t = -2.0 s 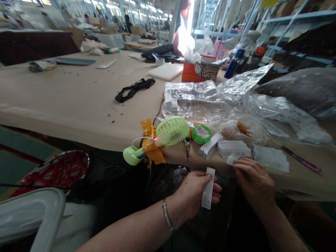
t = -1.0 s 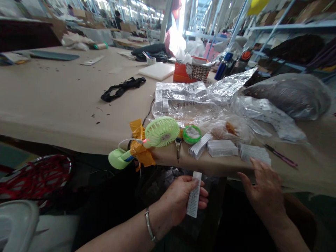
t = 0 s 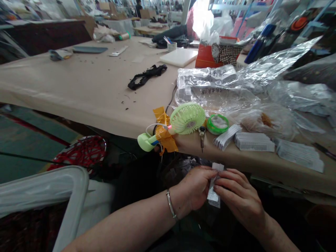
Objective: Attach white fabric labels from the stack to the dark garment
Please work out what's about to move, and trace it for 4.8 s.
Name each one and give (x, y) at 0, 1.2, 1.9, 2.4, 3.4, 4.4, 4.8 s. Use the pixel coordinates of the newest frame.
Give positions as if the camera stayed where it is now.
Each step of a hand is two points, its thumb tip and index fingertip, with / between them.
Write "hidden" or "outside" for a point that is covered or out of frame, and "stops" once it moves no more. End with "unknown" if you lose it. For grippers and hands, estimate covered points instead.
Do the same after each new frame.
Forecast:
white fabric label set: (215, 185) (216, 197) (209, 191) (206, 184) (202, 159) (193, 157) hidden
left hand: (226, 177)/(227, 177) (234, 188)/(229, 195) (223, 180)/(222, 188) (215, 174)/(215, 184) (199, 155)/(201, 164) (195, 163)/(201, 165) (218, 164)/(222, 170)
right hand: (222, 190)/(213, 191) (222, 189)/(218, 184) (218, 182)/(213, 172) (213, 172)/(214, 175) (204, 156)/(203, 158) (226, 156)/(226, 144) (233, 164)/(227, 161)

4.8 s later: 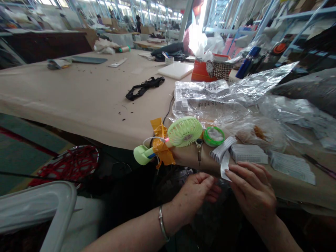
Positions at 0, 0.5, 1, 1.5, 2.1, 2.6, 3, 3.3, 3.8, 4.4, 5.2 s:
white fabric label set: (225, 167) (220, 187) (222, 192) (224, 194) (217, 198) (217, 195) (217, 197) (217, 206) (214, 211) (208, 204) (200, 201)
white fabric label: hidden hidden (242, 175) (222, 201) hidden hidden hidden hidden hidden hidden hidden
white fabric label: hidden hidden hidden hidden (284, 179) (213, 203) hidden hidden hidden hidden hidden
left hand: (216, 178)/(220, 184) (225, 176)/(227, 181) (227, 179)/(233, 185) (232, 182)/(231, 186) (220, 183)/(226, 190) (228, 185)/(224, 189) (228, 184)/(223, 191) (226, 190)/(231, 202) (228, 198)/(226, 210) (220, 193)/(219, 202) (209, 185)/(211, 196)
right hand: (231, 178)/(224, 174) (242, 175)/(244, 161) (245, 186)/(241, 186) (233, 207)/(226, 203) (293, 189)/(287, 183) (223, 209)/(213, 209) (222, 212)/(212, 209) (231, 197)/(226, 178) (222, 201)/(212, 187) (218, 194)/(212, 182) (208, 182)/(208, 184)

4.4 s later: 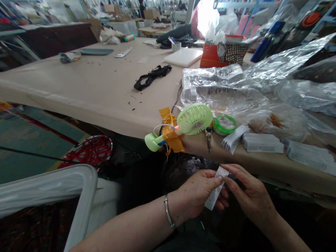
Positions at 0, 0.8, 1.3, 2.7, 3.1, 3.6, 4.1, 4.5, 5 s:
white fabric label set: (216, 188) (209, 186) (208, 162) (202, 157) hidden hidden hidden hidden hidden
white fabric label set: hidden hidden hidden hidden (232, 149) (232, 168) (230, 176) (232, 180) (231, 177)
white fabric label: hidden hidden hidden hidden hidden hidden (254, 152) (258, 153) (228, 185)
left hand: (230, 178)/(228, 187) (218, 171)/(220, 181) (210, 166)/(213, 174) (202, 160)/(205, 162) (212, 169)/(217, 175) (239, 160)/(240, 164) (233, 164)/(239, 170) (236, 168)/(241, 173) (240, 163)/(236, 169)
right hand: (227, 180)/(221, 168) (217, 168)/(216, 171) (211, 162)/(212, 164) (234, 161)/(231, 159) (236, 156)/(233, 152) (248, 176)/(241, 168) (260, 163)/(257, 161) (260, 161)/(255, 157) (236, 189)/(227, 187)

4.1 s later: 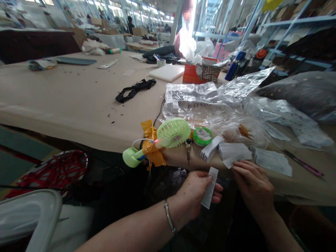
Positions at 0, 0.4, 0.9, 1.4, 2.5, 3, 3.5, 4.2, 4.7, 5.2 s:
white fabric label set: (210, 188) (212, 191) (210, 189) (207, 193) (206, 197) (207, 195) (204, 195) (207, 212) (202, 211) (198, 204)
white fabric label: (230, 162) (233, 162) (208, 198) hidden hidden hidden hidden hidden hidden hidden
white fabric label: hidden hidden hidden hidden (267, 165) (206, 202) hidden hidden hidden hidden
left hand: (212, 175)/(218, 180) (215, 179)/(220, 183) (216, 174)/(214, 180) (211, 180)/(216, 184) (210, 184)/(214, 188) (219, 184)/(215, 189) (210, 180)/(209, 187) (217, 198)/(220, 212) (214, 200)/(213, 209) (210, 195)/(210, 203)
right hand: (235, 172)/(233, 170) (235, 170)/(231, 166) (215, 201)/(207, 200) (249, 181)/(263, 163) (268, 175)/(264, 169) (216, 206)/(207, 206) (211, 207)/(201, 206) (219, 207)/(205, 193) (209, 203)/(200, 187) (206, 193)/(201, 181)

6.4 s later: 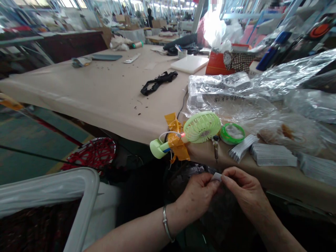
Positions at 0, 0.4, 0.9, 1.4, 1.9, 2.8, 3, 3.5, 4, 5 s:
white fabric label set: (217, 177) (217, 170) (216, 169) (217, 169) (201, 165) hidden hidden hidden hidden hidden
white fabric label set: hidden hidden hidden hidden hidden (242, 169) (243, 175) (245, 180) (245, 186) (244, 200)
left hand: (221, 183)/(223, 192) (215, 168)/(218, 173) (214, 165)/(217, 173) (213, 165)/(217, 175) (202, 173)/(206, 174) (236, 177)/(242, 187) (248, 171)/(253, 180) (249, 175)/(251, 181) (250, 185)/(249, 188) (254, 197)/(249, 198)
right hand: (222, 176)/(223, 182) (219, 170)/(220, 174) (219, 166)/(220, 170) (219, 170)/(218, 171) (241, 141)/(237, 134) (251, 184)/(245, 182) (252, 195)/(243, 192) (276, 171)/(273, 159) (263, 137)/(259, 139) (267, 177)/(265, 164)

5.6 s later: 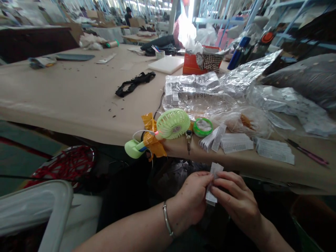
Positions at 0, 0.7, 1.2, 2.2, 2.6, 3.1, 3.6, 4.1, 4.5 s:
white fabric label set: (214, 183) (210, 188) (210, 189) (204, 195) (195, 204) (197, 211) (193, 198) (190, 193) (189, 166)
left hand: (221, 176)/(221, 178) (213, 178)/(216, 183) (216, 179)/(220, 183) (209, 182)/(213, 194) (208, 193)/(208, 201) (211, 199)/(211, 207) (205, 186)/(205, 194) (199, 178)/(200, 188) (194, 171)/(196, 179)
right hand: (220, 192)/(212, 191) (264, 168)/(266, 156) (233, 191)/(228, 189) (208, 179)/(208, 180) (202, 188)/(197, 180) (206, 203)/(198, 195) (201, 187)/(195, 174) (200, 177)/(198, 173) (191, 165)/(192, 168)

